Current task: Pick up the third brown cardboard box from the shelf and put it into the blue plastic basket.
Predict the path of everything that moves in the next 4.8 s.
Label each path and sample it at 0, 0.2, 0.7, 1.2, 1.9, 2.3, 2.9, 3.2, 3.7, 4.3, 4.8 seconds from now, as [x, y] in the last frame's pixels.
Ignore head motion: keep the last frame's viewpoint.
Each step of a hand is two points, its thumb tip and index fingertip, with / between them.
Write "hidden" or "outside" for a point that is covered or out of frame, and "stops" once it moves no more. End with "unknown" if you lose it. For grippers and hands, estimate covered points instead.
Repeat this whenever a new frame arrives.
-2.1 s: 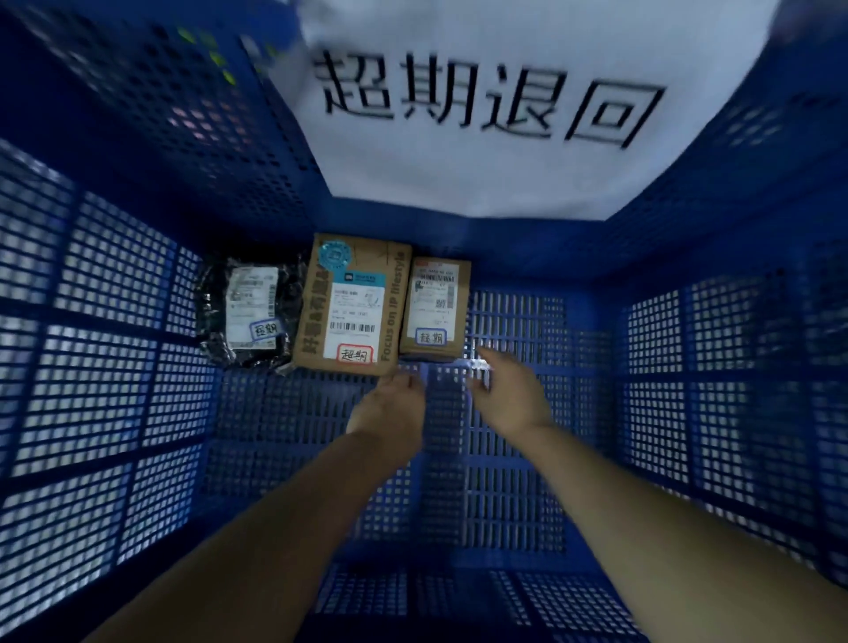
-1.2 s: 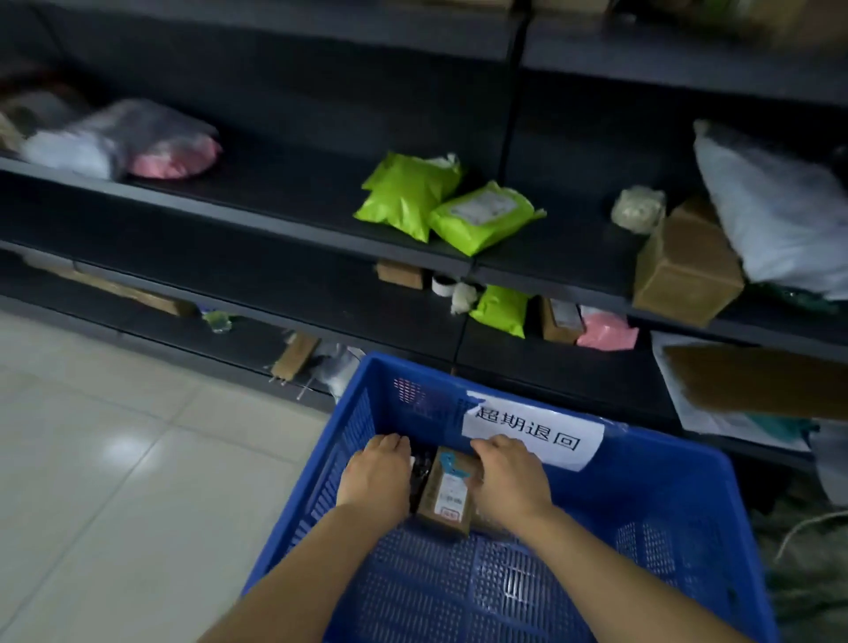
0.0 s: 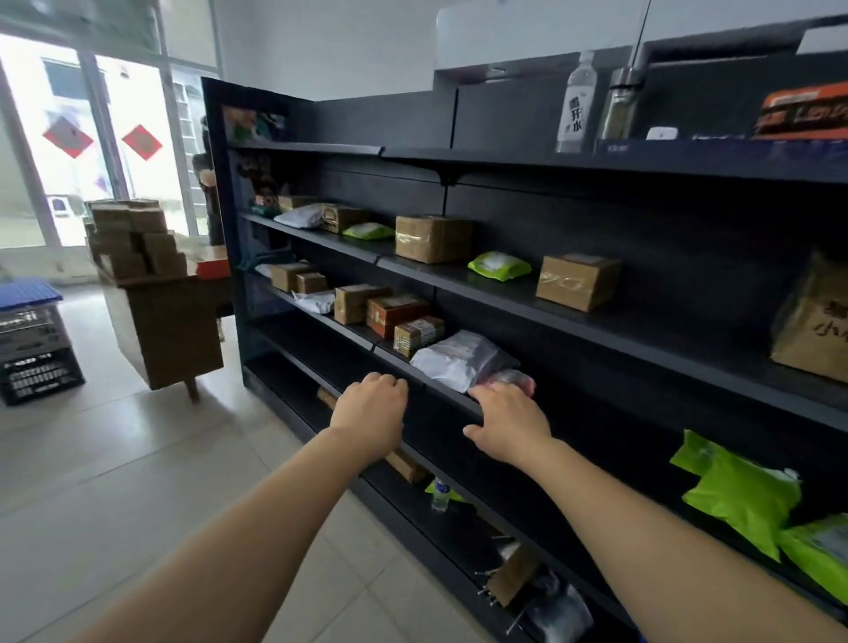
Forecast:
left hand: [398, 409]/[403, 383] [378, 368]/[381, 343] [347, 279]/[347, 266] [320, 236]/[323, 228] [337, 226]/[339, 223] [352, 233]/[349, 228] [353, 233]/[356, 236] [362, 231]/[364, 235] [336, 198]/[340, 199] [329, 208]/[334, 205] [323, 210]/[329, 200]
right hand: [462, 424]/[472, 387] [427, 367]/[436, 339] [377, 282]/[384, 267] [345, 241]/[353, 227] [358, 232]/[367, 228] [360, 230]/[375, 237] [379, 236]/[375, 233] [386, 237]/[383, 234] [348, 209]/[357, 211] [339, 210]/[343, 210] [332, 213]/[342, 210]

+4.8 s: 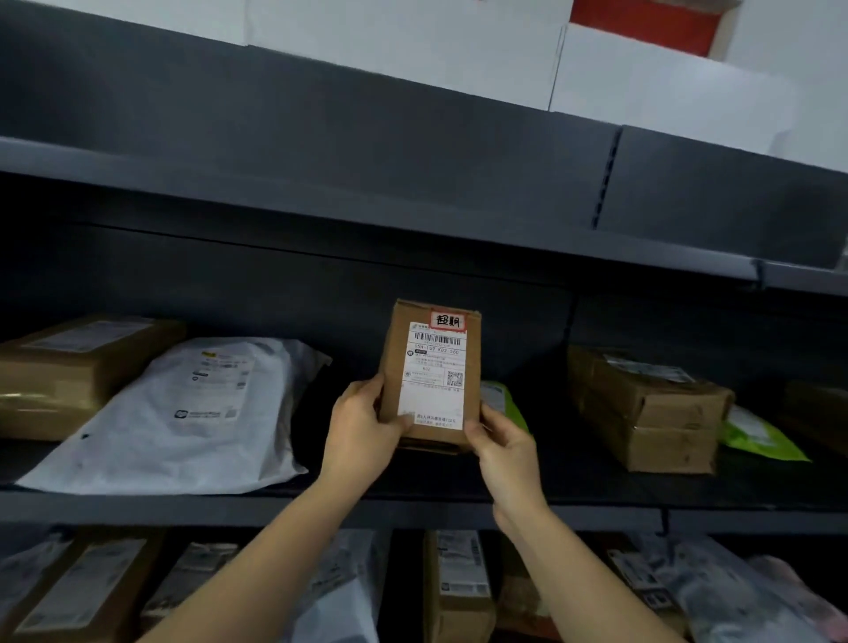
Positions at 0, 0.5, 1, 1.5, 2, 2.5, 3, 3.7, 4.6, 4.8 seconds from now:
small brown cardboard box marked 10: [432, 375] [639, 436] outside outside outside outside outside outside outside outside
left hand: [409, 414]/[391, 370] [643, 515]/[586, 432] outside outside outside outside outside outside outside outside
right hand: [464, 420]/[471, 398] [722, 531]/[726, 482] outside outside outside outside outside outside outside outside

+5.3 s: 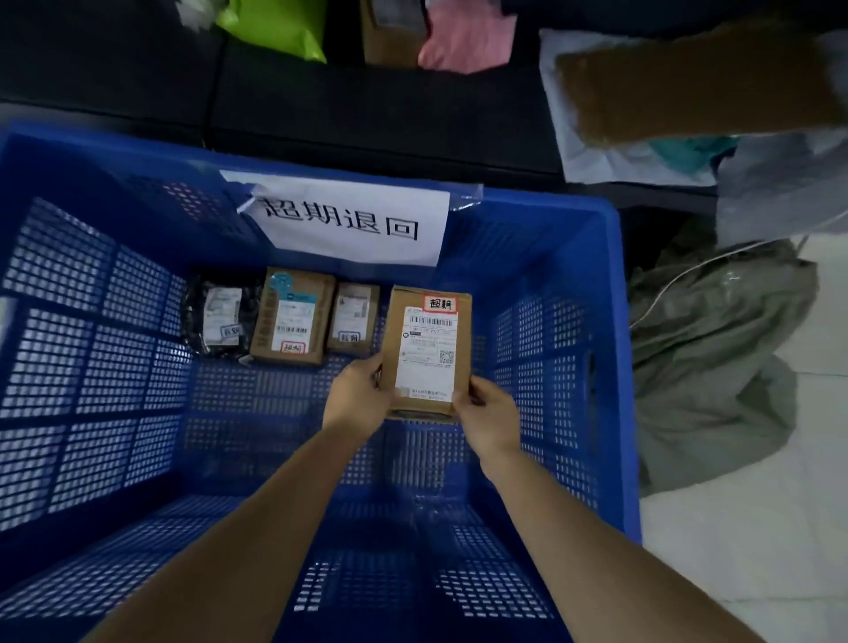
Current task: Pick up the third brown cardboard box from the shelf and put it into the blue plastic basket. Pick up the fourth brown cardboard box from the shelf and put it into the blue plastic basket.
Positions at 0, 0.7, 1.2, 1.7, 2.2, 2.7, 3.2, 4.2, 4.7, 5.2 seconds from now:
small brown cardboard box marked 10: [427, 351] [404, 334] [401, 327] [390, 335] [390, 335] [390, 335] hidden hidden hidden hidden
left hand: [400, 388]/[400, 354] [376, 361]/[379, 343] [379, 366]/[380, 345] [361, 361]/[355, 335] [267, 329]/[264, 285] outside unknown
right hand: [455, 389]/[455, 373] [421, 359]/[421, 350] [420, 351]/[417, 345] [410, 358]/[407, 341] [339, 317]/[339, 275] outside unknown

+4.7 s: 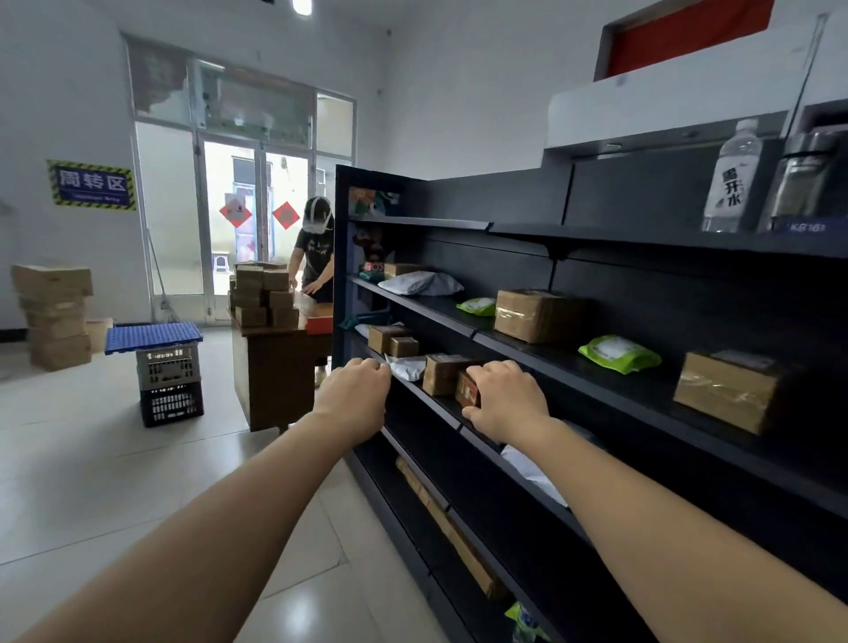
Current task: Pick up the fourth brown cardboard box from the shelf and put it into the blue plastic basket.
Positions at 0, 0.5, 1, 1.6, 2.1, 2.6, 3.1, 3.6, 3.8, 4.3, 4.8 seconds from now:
left hand: [383, 401]/[384, 377] [360, 341]/[363, 327] [352, 307]/[357, 295] [373, 289]/[376, 280] [382, 285]/[381, 282] [396, 281]/[393, 286] [404, 278]/[404, 278] [414, 283]/[415, 283] [409, 270]/[412, 268] [391, 262]/[391, 267] [385, 267]/[389, 266]
right hand: [460, 405]/[470, 371] [418, 348]/[425, 327] [398, 312]/[407, 298] [405, 290]/[413, 280] [408, 288]/[418, 284] [415, 280]/[420, 284] [428, 286]/[426, 281] [436, 285]/[444, 281] [424, 269]/[433, 261] [396, 263]/[408, 270] [391, 270]/[404, 266]

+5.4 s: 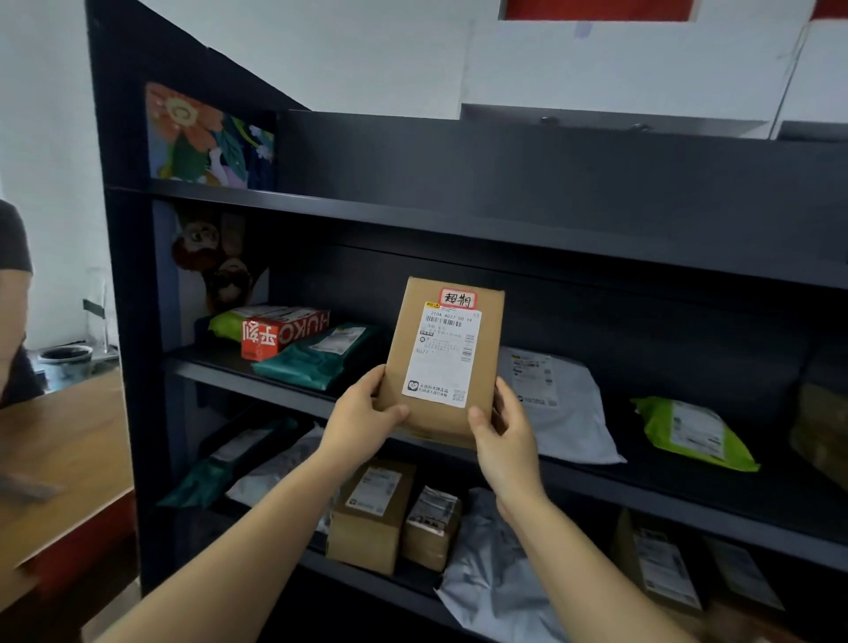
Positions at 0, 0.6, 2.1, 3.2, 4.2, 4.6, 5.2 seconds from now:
brown cardboard box with yellow tape: [444, 358] [548, 463] hidden hidden hidden hidden hidden
left hand: [406, 405]/[397, 364] [483, 555]/[469, 468] unknown
right hand: [473, 407]/[498, 371] [596, 585]/[635, 517] unknown

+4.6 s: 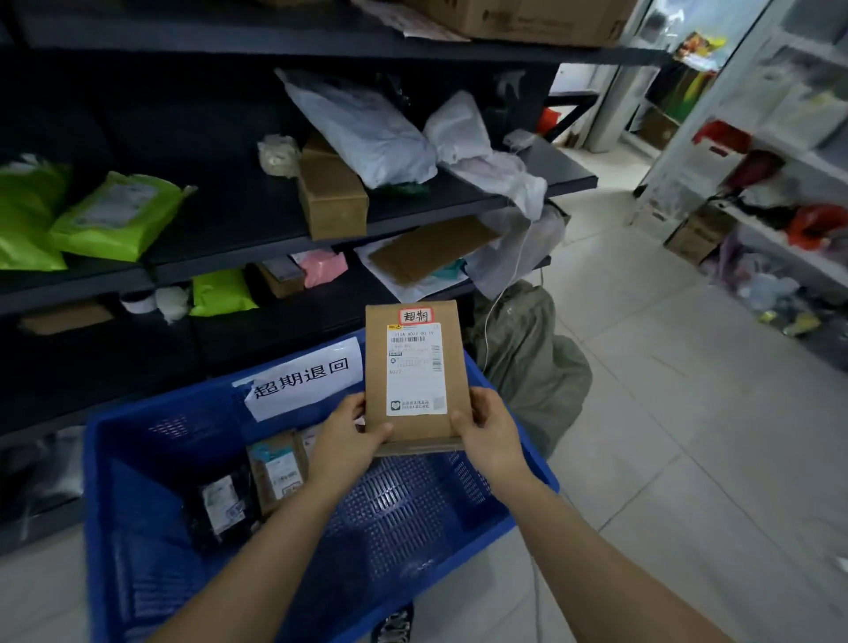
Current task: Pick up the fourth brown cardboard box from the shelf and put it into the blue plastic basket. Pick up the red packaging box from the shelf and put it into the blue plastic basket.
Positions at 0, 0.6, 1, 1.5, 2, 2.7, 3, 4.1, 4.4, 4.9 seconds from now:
brown cardboard box with yellow tape: [416, 377] [434, 351] [426, 376] [402, 412] [396, 415] [397, 394] [397, 394] hidden hidden hidden
left hand: [393, 426]/[373, 394] [423, 398]/[407, 385] [418, 417]/[409, 407] [396, 445]/[387, 441] [403, 458]/[390, 441] [380, 441]/[370, 426] [365, 422]/[352, 400] outside unknown
right hand: [453, 412]/[458, 395] [456, 377]/[453, 369] [446, 401]/[439, 393] [422, 428]/[418, 420] [420, 432]/[414, 422] [404, 423]/[401, 409] [393, 403]/[387, 387] [104, 479]/[12, 402] unknown

